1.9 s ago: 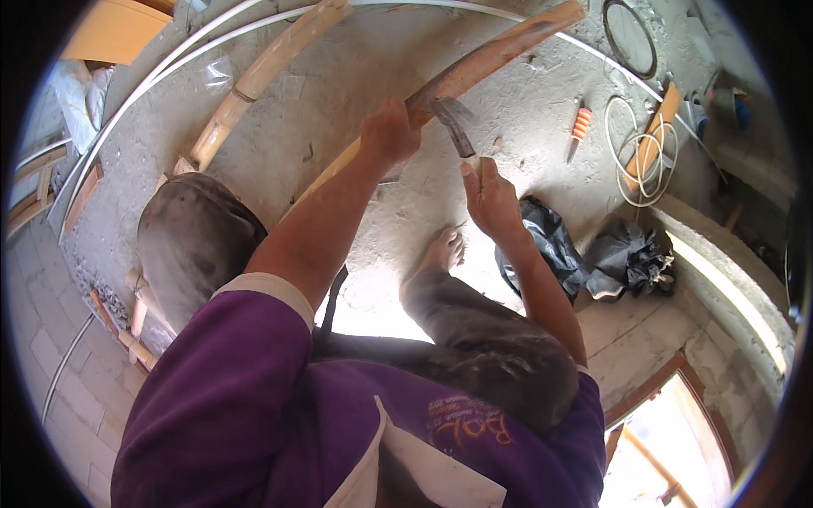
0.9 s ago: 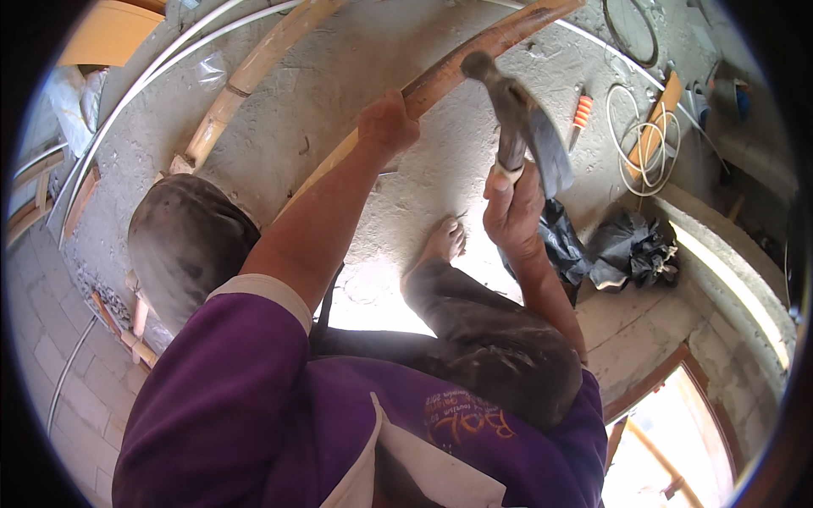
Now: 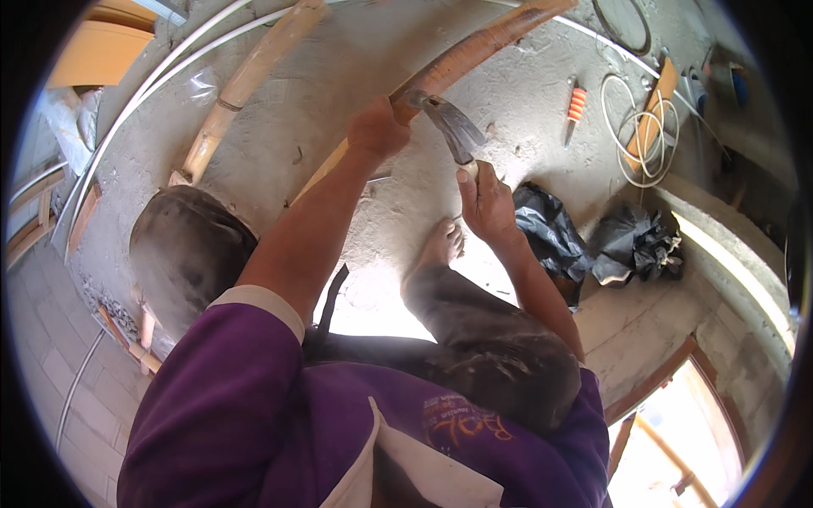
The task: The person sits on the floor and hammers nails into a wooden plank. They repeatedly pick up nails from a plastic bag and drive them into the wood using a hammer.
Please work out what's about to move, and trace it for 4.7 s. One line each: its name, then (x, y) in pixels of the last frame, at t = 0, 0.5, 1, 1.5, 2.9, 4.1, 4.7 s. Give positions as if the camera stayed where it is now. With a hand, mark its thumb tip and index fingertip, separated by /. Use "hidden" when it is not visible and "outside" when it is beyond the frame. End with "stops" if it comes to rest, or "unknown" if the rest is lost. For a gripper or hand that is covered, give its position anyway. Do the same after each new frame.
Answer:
claw hammer: (461, 151) (486, 148) (467, 141) (498, 145) (493, 128) (465, 139) (500, 146)
reddish-brown wooden plank: (469, 52) (456, 56) (454, 55) (448, 57) (452, 50) (471, 51) (471, 53)
right hand: (465, 175)/(473, 168) (481, 173)/(489, 174) (466, 167)/(477, 165) (473, 171)/(486, 157) (474, 162)/(489, 149) (467, 161)/(484, 158) (475, 175)/(490, 175)

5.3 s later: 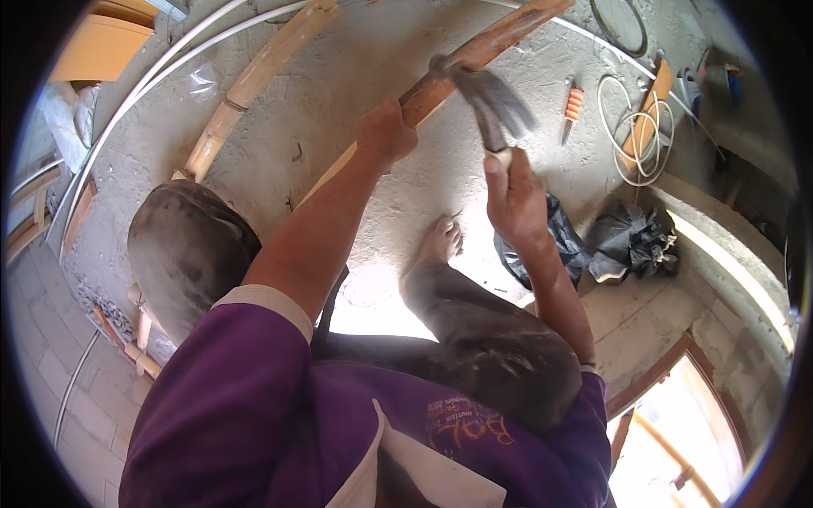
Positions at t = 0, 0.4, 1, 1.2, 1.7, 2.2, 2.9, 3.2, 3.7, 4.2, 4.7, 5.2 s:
claw hammer: (493, 135) (511, 137) (488, 134) (470, 148) (495, 129) (517, 147) (485, 144) (509, 129) (489, 156) (479, 149) (510, 156) (475, 154)
reddish-brown wooden plank: (474, 53) (475, 53) (478, 56) (481, 57) (479, 60) (467, 65) (474, 63) (479, 60) (482, 63) (489, 64) (478, 62) (486, 63)
right hand: (487, 159)/(495, 155) (492, 164)/(502, 162) (489, 159)/(498, 161) (471, 172)/(486, 170) (492, 156)/(506, 160) (496, 178)/(499, 184) (481, 175)/(490, 174) (500, 164)/(514, 165) (481, 177)/(496, 177) (479, 175)/(493, 178) (493, 186)/(507, 172) (477, 182)/(494, 181)

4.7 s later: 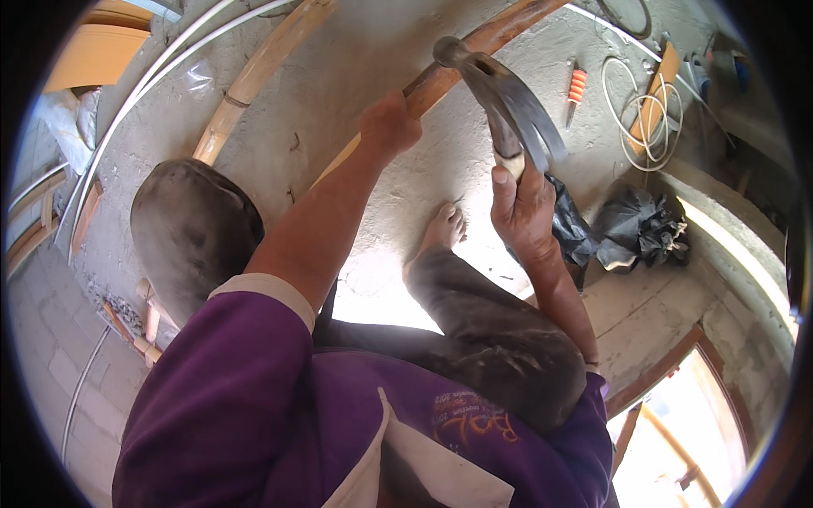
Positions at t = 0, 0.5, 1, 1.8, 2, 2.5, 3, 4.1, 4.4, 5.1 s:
claw hammer: (506, 137) (472, 138) (492, 131) (491, 152) (496, 125) (502, 149) (473, 125) (462, 130) (472, 133) (484, 129)
right hand: (488, 169)/(505, 154) (475, 166)/(493, 166) (482, 163)/(499, 159) (480, 170)/(496, 163) (493, 153)/(505, 158) (482, 170)/(498, 162) (475, 155)/(493, 155) (464, 155)/(482, 166) (472, 160)/(488, 168) (482, 156)/(500, 161)

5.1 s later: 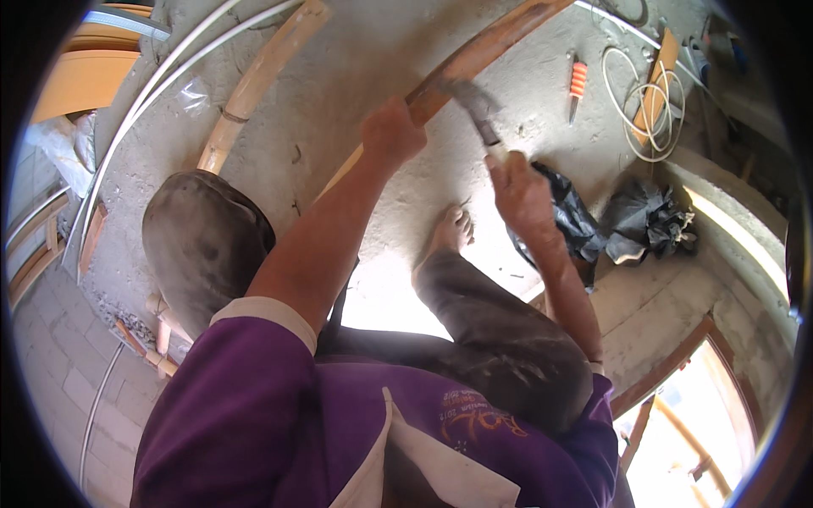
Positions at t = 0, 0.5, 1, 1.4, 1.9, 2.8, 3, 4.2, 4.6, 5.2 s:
claw hammer: (488, 132) (526, 138) (474, 142) (489, 129) (501, 147) (509, 135) (481, 139) (472, 148) (478, 139) (482, 157)
left hand: (412, 120)/(399, 110) (414, 125)/(401, 113) (414, 123)/(405, 110) (409, 122)/(401, 113) (415, 124)/(407, 111) (422, 138)/(384, 98) (420, 142)/(387, 106) (420, 129)/(402, 114) (418, 134)/(394, 115) (408, 123)/(400, 109)
right hand: (488, 161)/(505, 164) (510, 170)/(524, 164) (481, 176)/(496, 173) (491, 165)/(506, 161) (490, 173)/(502, 168) (506, 166)/(512, 177) (485, 170)/(497, 181) (477, 172)/(494, 174) (482, 171)/(498, 165) (479, 184)/(490, 173)

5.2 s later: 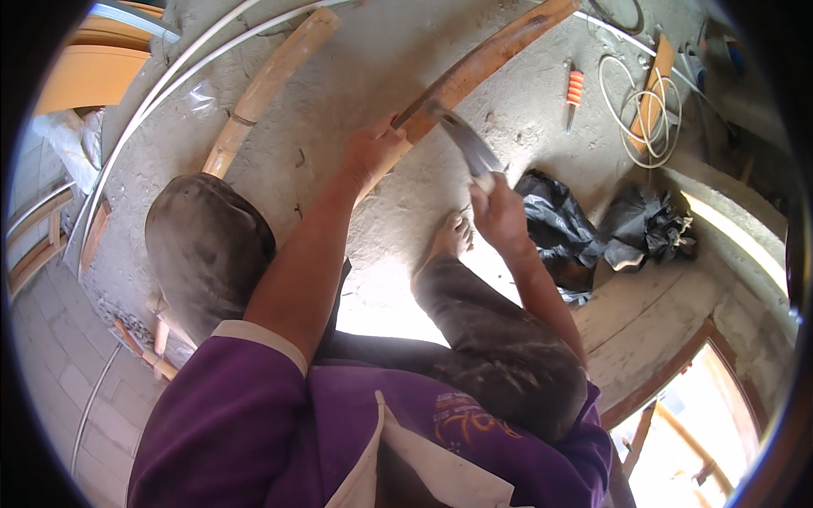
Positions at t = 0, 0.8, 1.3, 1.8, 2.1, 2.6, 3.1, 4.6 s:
claw hammer: (476, 163) (460, 153) (508, 155) (466, 153) (508, 160) (535, 157) (509, 157) (468, 152)
reddish-brown wooden plank: (471, 67) (474, 71) (463, 66) (475, 69) (463, 69) (471, 69) (446, 69) (480, 66)
left hand: (404, 131)/(396, 118) (398, 133)/(392, 111) (390, 136)/(385, 119) (398, 132)/(395, 117) (388, 135)/(385, 120) (417, 143)/(392, 116) (416, 142)/(391, 124) (414, 137)/(394, 120)
right hand: (474, 189)/(485, 179) (469, 175)/(483, 169) (501, 185)/(510, 166) (479, 180)/(488, 177) (487, 190)/(497, 177) (511, 187)/(524, 167) (482, 183)/(497, 161) (478, 181)/(488, 172)

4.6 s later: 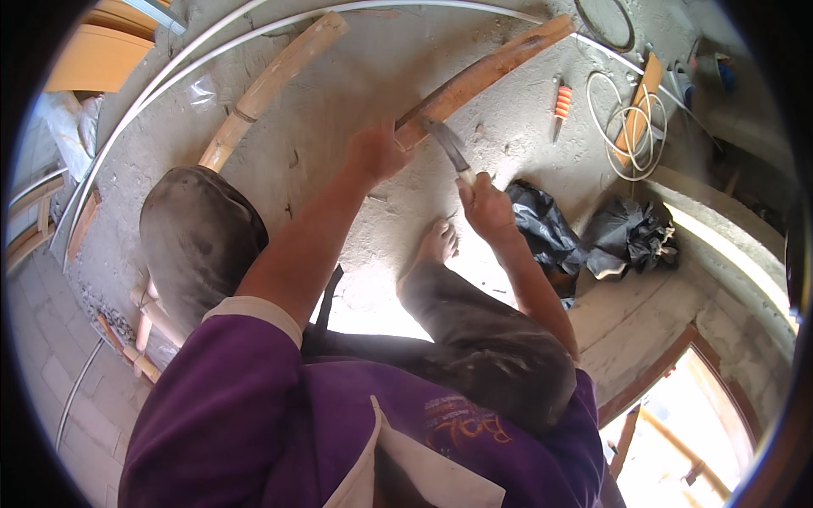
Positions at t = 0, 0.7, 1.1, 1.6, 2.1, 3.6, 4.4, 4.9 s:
claw hammer: (457, 160) (456, 159) (457, 156) (483, 152) (456, 160) (479, 173) (471, 201) (463, 200)
reddish-brown wooden plank: (473, 79) (475, 80) (475, 79) (465, 77) (474, 81) (457, 84) (466, 64) (466, 58)
left hand: (405, 144)/(387, 127) (409, 148)/(392, 131) (403, 144)/(389, 128) (403, 149)/(389, 132) (407, 149)/(394, 129) (409, 148)/(388, 123) (424, 111)/(392, 100) (422, 100)/(387, 99)
right hand: (465, 187)/(476, 180) (473, 191)/(479, 183) (466, 179)/(480, 183) (466, 184)/(481, 180) (469, 188)/(474, 181) (473, 203)/(474, 197) (459, 230)/(462, 227) (452, 231)/(457, 226)

